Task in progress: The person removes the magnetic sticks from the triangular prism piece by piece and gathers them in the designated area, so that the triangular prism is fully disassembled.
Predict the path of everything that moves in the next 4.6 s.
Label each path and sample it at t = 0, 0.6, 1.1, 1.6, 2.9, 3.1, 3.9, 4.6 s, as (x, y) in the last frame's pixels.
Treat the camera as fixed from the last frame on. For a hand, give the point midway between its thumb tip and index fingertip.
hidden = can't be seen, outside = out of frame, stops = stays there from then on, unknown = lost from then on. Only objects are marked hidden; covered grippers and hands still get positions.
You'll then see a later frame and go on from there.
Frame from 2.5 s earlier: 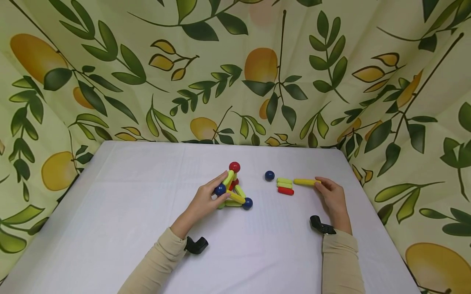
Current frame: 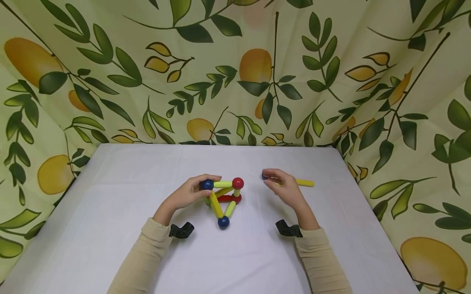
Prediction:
red magnetic ball: (238, 183) (244, 186) (244, 184) (244, 183) (244, 182) (244, 182) (250, 176) (249, 174)
left hand: (218, 187) (227, 186) stops
right hand: (266, 178) (238, 189) (244, 186) (243, 186) (243, 184) (245, 182) (250, 177) (250, 174)

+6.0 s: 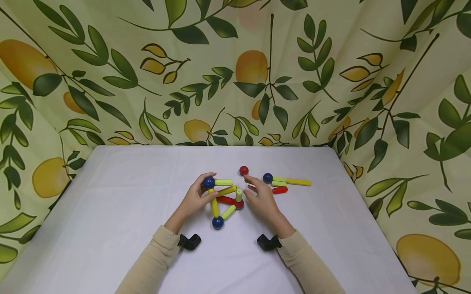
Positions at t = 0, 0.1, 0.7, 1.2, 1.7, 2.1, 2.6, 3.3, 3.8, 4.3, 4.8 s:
short lime magnetic stick: (238, 195) (238, 195) (239, 195) (240, 195) (242, 195) (253, 186) (279, 189) (280, 193) stops
right hand: (246, 184) (245, 187) (239, 194) (241, 194) (246, 193) (259, 183) (287, 188) (290, 193) (293, 191) (276, 189) (245, 185)

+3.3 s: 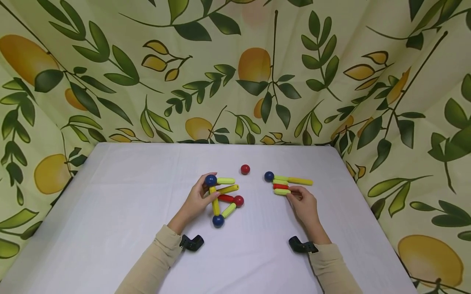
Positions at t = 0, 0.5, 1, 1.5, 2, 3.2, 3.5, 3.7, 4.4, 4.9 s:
short lime magnetic stick: (226, 180) (226, 180) (226, 180) (226, 180) (226, 181) (237, 174) (242, 173) (248, 173) (282, 187) (280, 196)
right hand: (292, 193) (295, 190) (277, 188) (247, 183) (228, 183) (243, 175) (248, 174) (255, 175) (288, 190) (288, 198)

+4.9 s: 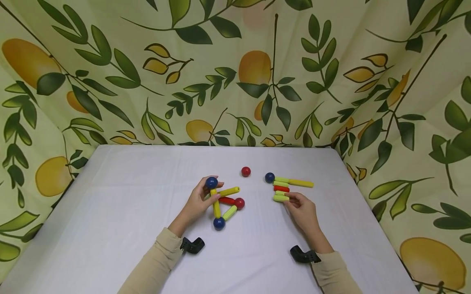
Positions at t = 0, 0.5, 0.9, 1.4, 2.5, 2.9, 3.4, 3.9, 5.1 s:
long yellow magnetic stick: (229, 192) (229, 192) (229, 192) (229, 192) (229, 193) (229, 193) (243, 184) (279, 173) (304, 188)
right hand: (289, 200) (291, 201) (293, 196) (269, 189) (237, 193) (238, 193) (253, 184) (292, 174) (317, 189)

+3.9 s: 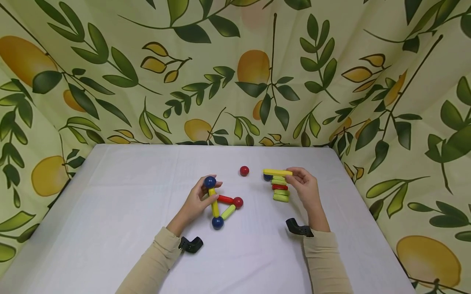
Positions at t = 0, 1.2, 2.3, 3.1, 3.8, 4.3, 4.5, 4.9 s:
long yellow magnetic stick: (277, 172) (302, 187) stops
red magnetic ball: (238, 203) (238, 203) (238, 203) (238, 203) (239, 202) (238, 202) (238, 201) (244, 193)
left hand: (218, 187) (218, 187) (218, 187) (215, 193) (223, 197) stops
right hand: (290, 174) (315, 188) (315, 179) (251, 192) (236, 205) (235, 205) (235, 204) (243, 193)

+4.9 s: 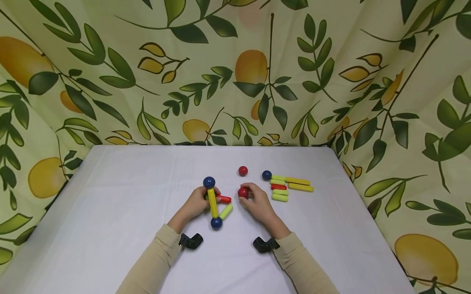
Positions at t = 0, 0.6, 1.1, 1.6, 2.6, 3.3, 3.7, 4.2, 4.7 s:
red magnetic ball: (243, 193) (249, 178) stops
blue magnetic ball: (209, 183) (209, 183) (209, 183) (209, 183) (213, 181) (221, 178) (231, 179) stops
right hand: (242, 193) (250, 178) (251, 177) (231, 179) (211, 181) (220, 178) (230, 180) stops

